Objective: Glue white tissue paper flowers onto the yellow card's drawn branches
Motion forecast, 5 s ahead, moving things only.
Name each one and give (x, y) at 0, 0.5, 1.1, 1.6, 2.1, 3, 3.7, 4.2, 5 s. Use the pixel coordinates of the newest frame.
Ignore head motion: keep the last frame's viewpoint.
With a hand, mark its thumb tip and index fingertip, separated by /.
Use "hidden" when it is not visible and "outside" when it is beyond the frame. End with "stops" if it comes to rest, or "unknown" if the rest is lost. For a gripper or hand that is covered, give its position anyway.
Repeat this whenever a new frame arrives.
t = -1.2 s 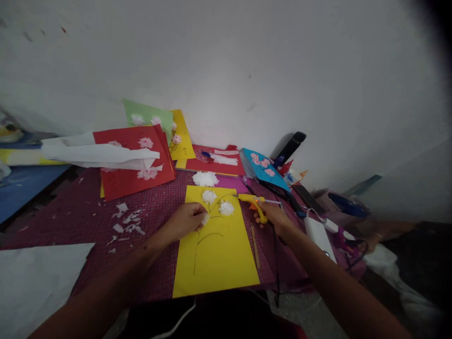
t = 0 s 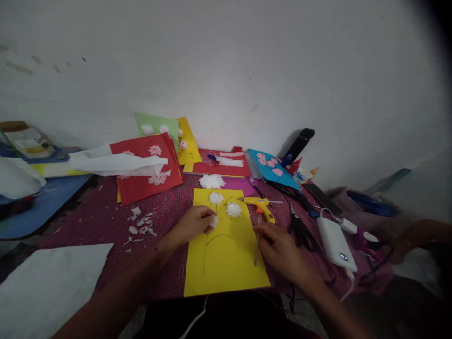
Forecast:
brown pen: (258, 240) (243, 233) (241, 233) (250, 227) (258, 237) (242, 203) (241, 205) (239, 209) (241, 210)
small white tissue paper piece: (214, 222) (218, 225) (219, 226) (224, 229) (234, 250) hidden hidden hidden hidden
left hand: (214, 218)/(216, 218) (220, 220)/(220, 222) (221, 220)/(222, 222) (224, 233)/(227, 222) (232, 252)/(234, 251) (232, 222)/(233, 220) (233, 221)/(233, 220) (231, 221)/(231, 221) (228, 223)/(229, 225)
right hand: (264, 238)/(252, 232) (241, 236)/(233, 228) (237, 233)/(229, 234) (245, 225)/(238, 226) (249, 237)/(247, 244) (235, 212)/(235, 218) (235, 214)/(234, 219) (233, 216)/(233, 221) (237, 214)/(235, 219)

